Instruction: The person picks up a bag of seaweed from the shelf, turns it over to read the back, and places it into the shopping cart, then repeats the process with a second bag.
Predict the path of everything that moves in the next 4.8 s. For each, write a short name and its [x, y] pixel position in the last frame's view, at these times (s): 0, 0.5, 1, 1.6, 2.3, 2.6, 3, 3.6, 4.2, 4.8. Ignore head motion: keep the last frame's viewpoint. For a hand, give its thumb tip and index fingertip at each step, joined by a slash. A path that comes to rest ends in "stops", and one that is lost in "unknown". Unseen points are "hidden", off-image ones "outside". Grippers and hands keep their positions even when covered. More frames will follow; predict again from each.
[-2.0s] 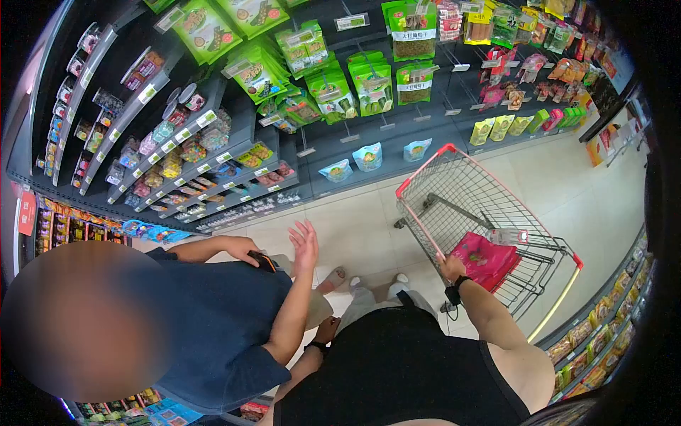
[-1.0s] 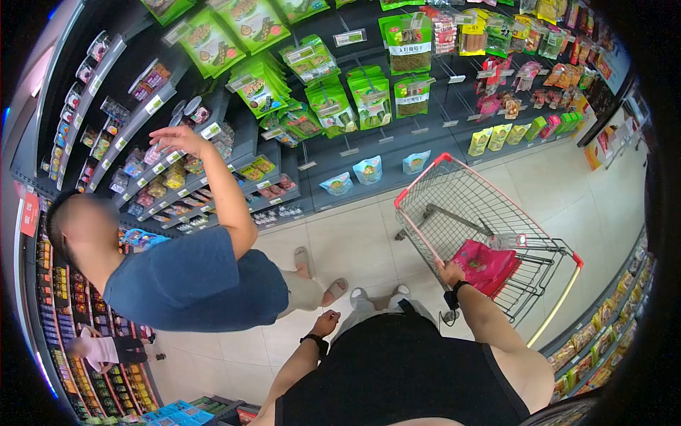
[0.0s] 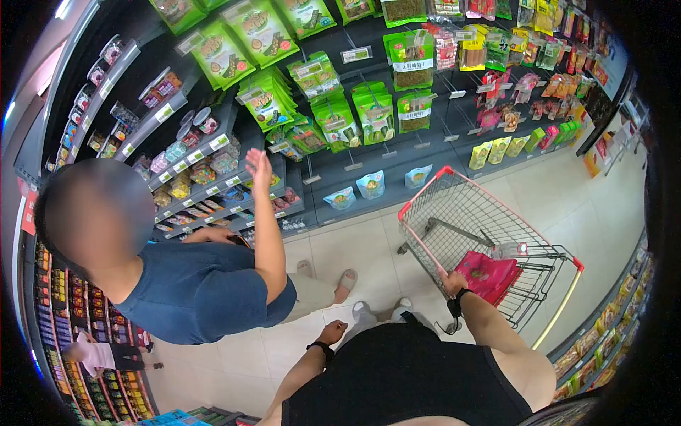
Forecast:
left hand: [347, 324]/[344, 327] [350, 323]/[345, 325] [349, 322]/[345, 324] [352, 322]/[347, 323] [363, 315]/[359, 316] [365, 310]/[361, 312] [367, 306]/[363, 306] [364, 308]/[360, 308] [362, 309]/[358, 310] [358, 312]/[354, 314]

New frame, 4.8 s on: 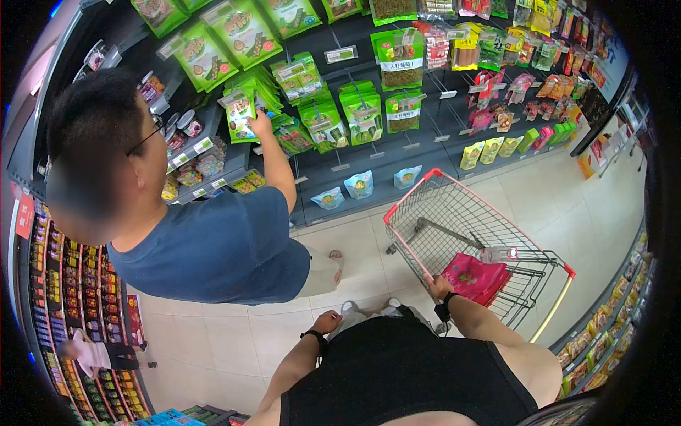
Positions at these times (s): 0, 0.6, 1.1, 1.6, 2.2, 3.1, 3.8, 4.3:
left hand: [342, 316]/[338, 317] [344, 318]/[340, 319] [346, 319]/[341, 320] [336, 312]/[333, 312] [323, 303]/[321, 304] [316, 301]/[315, 304] [325, 297]/[321, 299] [330, 298]/[327, 296]
right hand: [425, 275]/[433, 282] [426, 276]/[433, 281] [425, 275]/[433, 280] [424, 274]/[433, 287] [417, 280]/[434, 276] [354, 219]/[346, 208] [275, 346]/[285, 280] [272, 332]/[275, 305]

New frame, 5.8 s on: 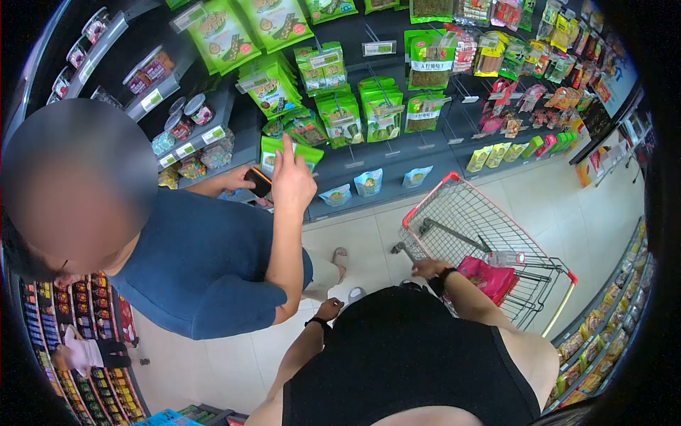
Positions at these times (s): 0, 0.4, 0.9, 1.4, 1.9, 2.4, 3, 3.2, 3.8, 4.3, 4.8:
green seaweed bag: [289, 158] [289, 158] [289, 158] [300, 164] [326, 173] [369, 197] [427, 204] [468, 216] [488, 219] [446, 249] [465, 238]
left hand: [344, 303]/[340, 304] [346, 294]/[342, 295] [336, 303]/[332, 303] [336, 231]/[330, 226] [343, 154]/[343, 145] [378, 169]/[393, 155] [359, 277]/[358, 277] [372, 270]/[369, 268] [374, 272]/[372, 271] [372, 256]/[366, 238] [409, 282]/[405, 244]
right hand: [414, 274]/[416, 268] [418, 267]/[418, 269] [392, 234]/[390, 228] [317, 211]/[326, 179] [354, 188]/[357, 186] [394, 196]/[396, 197] [420, 198]/[413, 194] [429, 206]/[406, 208] [435, 207]/[409, 213] [408, 226]/[410, 220] [418, 236]/[415, 204]

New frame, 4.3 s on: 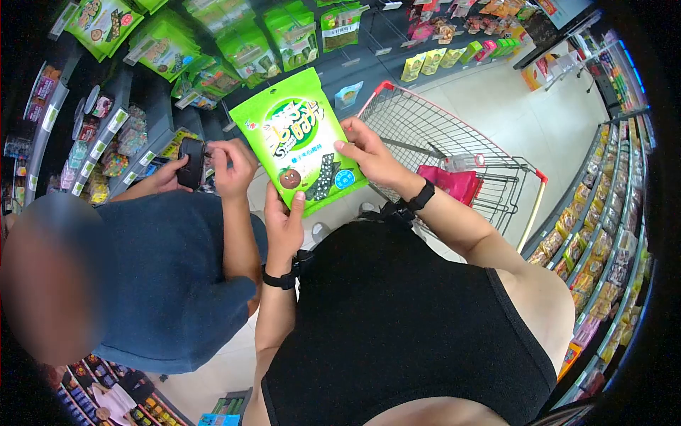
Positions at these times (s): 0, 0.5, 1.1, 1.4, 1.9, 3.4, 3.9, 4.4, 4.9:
green seaweed bag: [299, 142] [383, 132] [411, 124] [402, 134] [395, 138] [380, 137] [381, 129] [401, 131] [411, 127]
left hand: [303, 191]/[290, 172] [352, 213]/[335, 166] [339, 193]/[320, 173] [350, 198]/[327, 173] [347, 204]/[322, 178] [342, 201]/[318, 174] [343, 197]/[320, 169] [370, 170]/[351, 121] [390, 144]/[368, 91]
right hand: [336, 144]/[338, 137] [350, 153]/[339, 116] [374, 120]/[327, 127] [386, 126]/[351, 135] [398, 136]/[382, 115] [399, 135]/[382, 113] [404, 138]/[392, 110] [415, 146]/[408, 116] [421, 148]/[413, 122]

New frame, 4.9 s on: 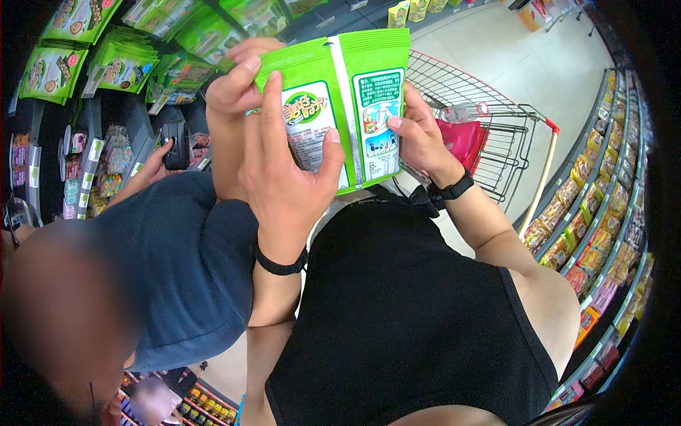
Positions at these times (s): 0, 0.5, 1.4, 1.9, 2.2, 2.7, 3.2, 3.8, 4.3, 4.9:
green seaweed bag: [336, 113] [357, 104] [389, 114] [406, 125] [375, 106] [364, 102] [345, 106] stops
green seaweed bag: [120, 72] [120, 72] [120, 72] [120, 72] [120, 72] [120, 72] [120, 72] [120, 72] [119, 77] [114, 105]
left hand: [332, 130]/[279, 73] [370, 116]/[324, 58] [403, 137]/[392, 110] [386, 149]/[376, 131] [376, 153]/[363, 135] [341, 170]/[331, 152] [271, 203]/[262, 187] [191, 198]/[186, 192] [159, 153]/[158, 149] [121, 136]/[124, 125]
right hand: [387, 119]/[374, 86] [409, 107]/[394, 78] [405, 101]/[398, 94] [415, 122]/[415, 124] [388, 109]/[388, 109] [381, 97]/[380, 99] [307, 76]/[303, 77] [160, 74]/[158, 64] [130, 67]/[133, 59] [119, 95]/[123, 92]

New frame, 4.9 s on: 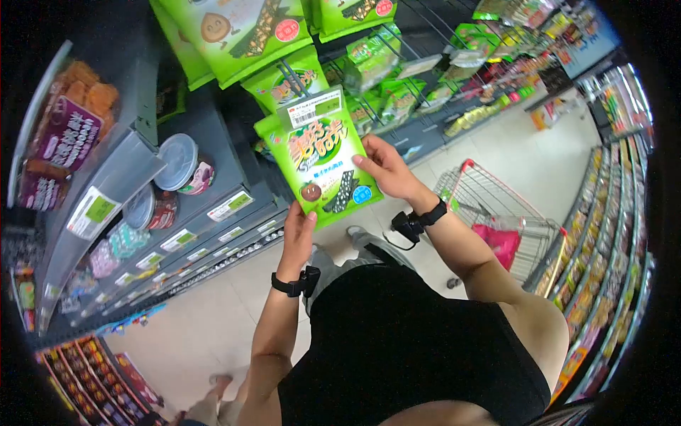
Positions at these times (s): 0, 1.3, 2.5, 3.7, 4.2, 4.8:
green seaweed bag: [322, 162] [518, 239] [526, 178] [542, 190] [544, 196] [545, 200]
left hand: [316, 212]/[314, 195] [498, 259]/[497, 247] [514, 163]/[510, 160] [534, 174]/[529, 170] [540, 183]/[535, 177] [542, 191]/[538, 184]
right hand: [352, 158]/[357, 157] [517, 260]/[517, 244] [533, 200]/[531, 201] [544, 208]/[543, 212] [544, 213]/[543, 216] [544, 217]/[542, 217]

